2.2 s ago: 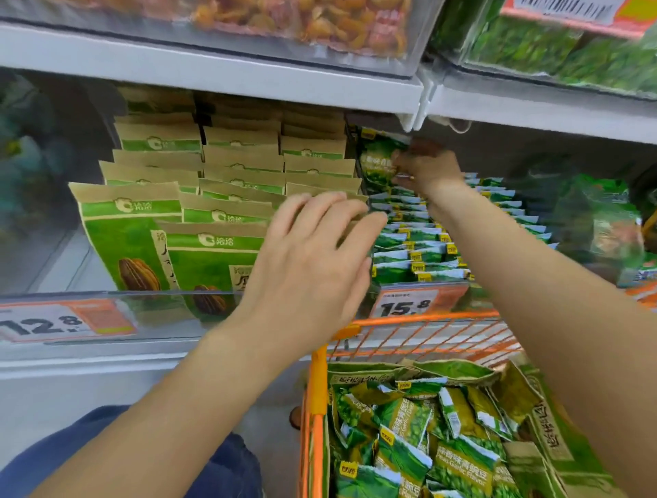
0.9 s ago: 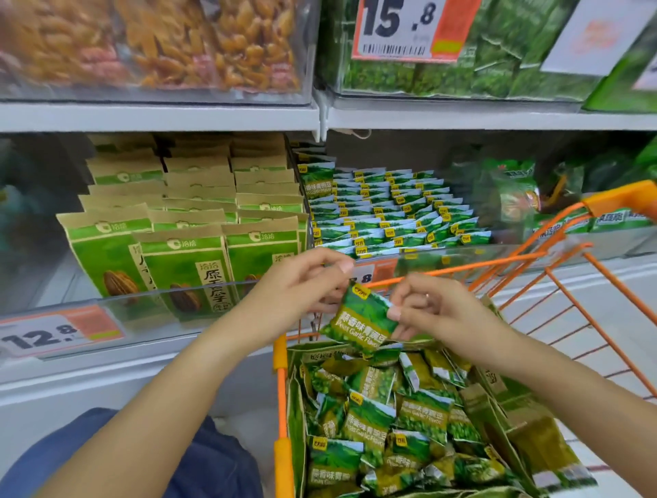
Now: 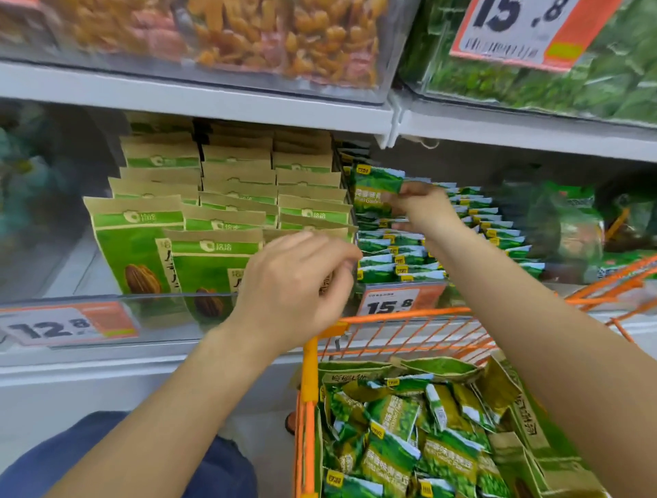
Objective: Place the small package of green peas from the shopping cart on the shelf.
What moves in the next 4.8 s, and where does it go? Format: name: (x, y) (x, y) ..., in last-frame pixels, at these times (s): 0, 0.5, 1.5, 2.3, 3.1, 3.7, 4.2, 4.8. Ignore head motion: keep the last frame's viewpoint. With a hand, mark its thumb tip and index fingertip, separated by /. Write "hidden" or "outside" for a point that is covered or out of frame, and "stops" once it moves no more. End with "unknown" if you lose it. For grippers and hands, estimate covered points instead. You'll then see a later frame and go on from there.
small green pea packet: (390, 459) (390, 459) (382, 461) (434, 343) (374, 193) (381, 199) stops
small green pea packet: hidden hidden hidden hidden hidden outside (509, 423) (513, 319)
left hand: (344, 251)/(354, 255) (346, 245)/(358, 250) (406, 386)/(395, 354) (441, 356)/(424, 331) (352, 194)/(349, 183) (422, 416)/(404, 407) (500, 384)/(473, 384) (496, 320)/(497, 274)
right hand: (379, 192)/(391, 186) (363, 194)/(382, 202) (391, 462)/(390, 434) (452, 318)/(446, 318) (461, 324)/(446, 312) outside/(419, 469) (473, 384)/(499, 380) (483, 321)/(504, 299)

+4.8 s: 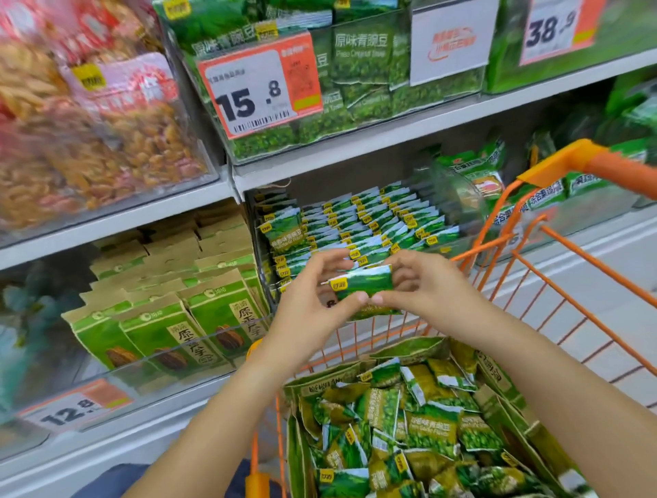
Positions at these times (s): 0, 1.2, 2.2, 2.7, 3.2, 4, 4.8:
small green pea packet: (364, 289) hidden (285, 247) (285, 247) hidden hidden hidden
small green pea packet: hidden hidden (374, 350) (346, 308) (298, 239) (290, 251) (290, 251)
left hand: (368, 294)/(358, 258) (326, 249)/(312, 237) (386, 353)/(374, 358) (367, 309)/(350, 303) (296, 244)/(287, 222) (327, 318)/(339, 296) (379, 352)/(376, 351)
right hand: (366, 298)/(378, 274) (367, 292)/(369, 283) (364, 317)/(370, 324) (353, 321)/(358, 292) (354, 321)/(347, 275) (391, 406)/(411, 393) (369, 352)/(373, 357)

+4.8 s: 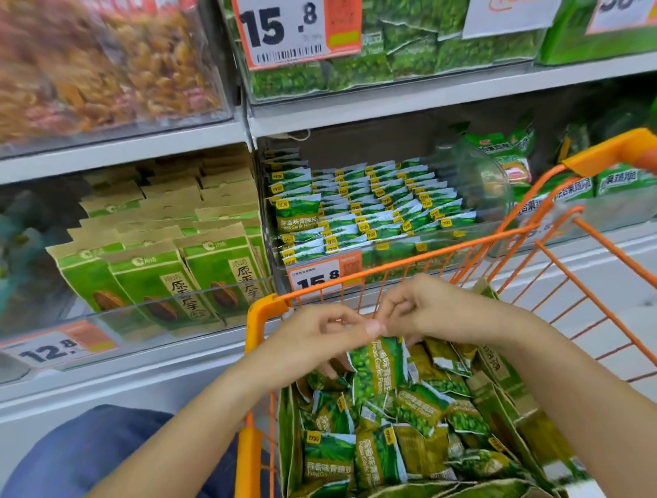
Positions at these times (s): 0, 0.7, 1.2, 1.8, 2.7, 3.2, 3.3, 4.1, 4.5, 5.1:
small green pea packet: (378, 367) (363, 291) (321, 202) (311, 211) (296, 225) (296, 225) (296, 225) hidden hidden hidden
small green pea packet: hidden hidden hidden hidden (385, 337) (348, 293) (355, 287) (307, 234) (302, 234) (293, 235)
left hand: (384, 327)/(377, 326) (373, 292)/(360, 272) (315, 193)/(312, 175) (343, 227)/(328, 219) (346, 291)/(352, 305) (348, 270)/(333, 270) (357, 265)/(341, 270) (307, 234)/(303, 200) (354, 231)/(347, 212) (378, 336)/(365, 324)
right hand: (370, 326)/(375, 332) (354, 300)/(379, 297) (378, 274)/(382, 214) (359, 288)/(361, 277) (396, 321)/(385, 313) (365, 286)/(363, 282) (363, 292)/(364, 278) (365, 295)/(351, 294) (378, 363)/(372, 351) (362, 351)/(369, 353)

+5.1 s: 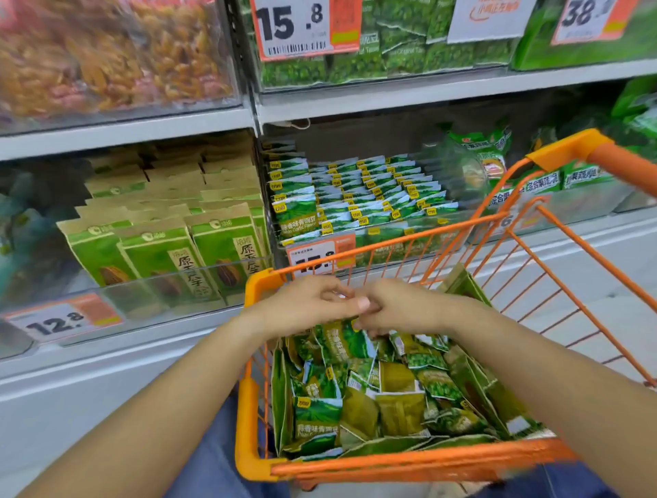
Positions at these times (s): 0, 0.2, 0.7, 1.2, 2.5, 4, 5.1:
small green pea packet: (344, 341) (373, 309) (343, 230) (306, 213) (295, 204) hidden hidden
small green pea packet: hidden hidden hidden hidden (368, 274) (309, 219) (303, 225)
small green pea packet: (317, 419) (317, 419) (317, 419) (317, 419) (317, 419) (317, 419) (379, 350)
left hand: (371, 305)/(358, 299) (367, 315)/(362, 292) (345, 237)/(336, 214) (308, 216)/(292, 206) (384, 289)/(375, 278) (307, 226)/(282, 219) (377, 330)/(368, 333)
right hand: (355, 323)/(362, 324) (363, 279)/(372, 284) (369, 271)/(370, 250) (378, 307)/(375, 299) (392, 269)/(397, 270) (381, 295)/(379, 303) (373, 354)/(383, 345)

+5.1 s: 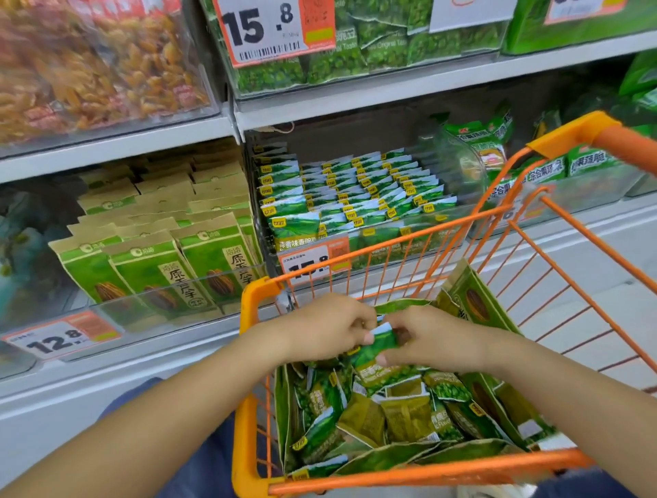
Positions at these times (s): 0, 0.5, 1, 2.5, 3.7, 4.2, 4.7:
small green pea packet: (375, 356) (343, 163) (306, 148) (276, 147) hidden hidden hidden
small green pea packet: hidden hidden hidden (325, 275) (299, 154) stops
left hand: (373, 335)/(363, 339) (305, 229)/(295, 218) (308, 224)/(303, 216) (349, 275)/(347, 275) (318, 245)/(308, 220) (317, 280)/(316, 286) (316, 278)/(324, 262)
right hand: (370, 360)/(381, 350) (350, 164)/(355, 153) (313, 152)/(315, 143) (354, 260)/(358, 263) (327, 149)/(332, 143) (349, 325)/(343, 318) (341, 298)/(352, 302)

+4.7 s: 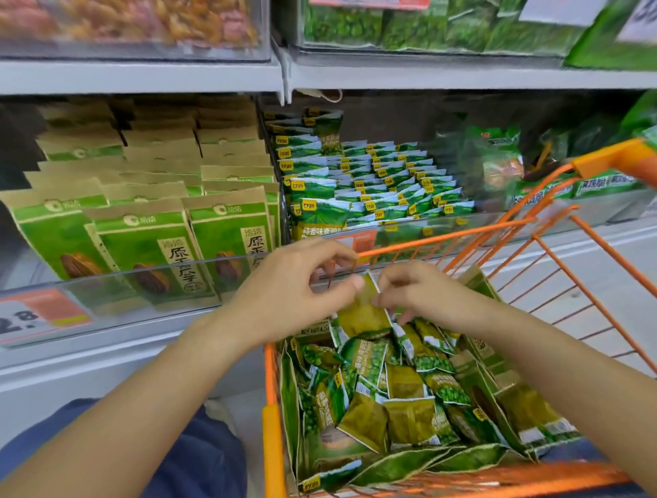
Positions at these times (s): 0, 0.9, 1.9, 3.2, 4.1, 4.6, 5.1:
small green pea packet: (361, 306) (390, 166) (330, 134) (330, 134) hidden hidden hidden
small green pea packet: hidden hidden hidden (389, 204) (332, 146) (334, 141) (332, 147)
left hand: (363, 278)/(361, 259) (345, 238)/(326, 203) (341, 232)/(330, 203) (368, 229)/(360, 222) (351, 253)/(336, 230) stops
right hand: (367, 298)/(382, 304) (377, 171)/(397, 185) (371, 149)/(374, 155) (394, 216)/(418, 223) (320, 147)/(337, 144) (331, 145)/(345, 143) (338, 140)/(356, 135)

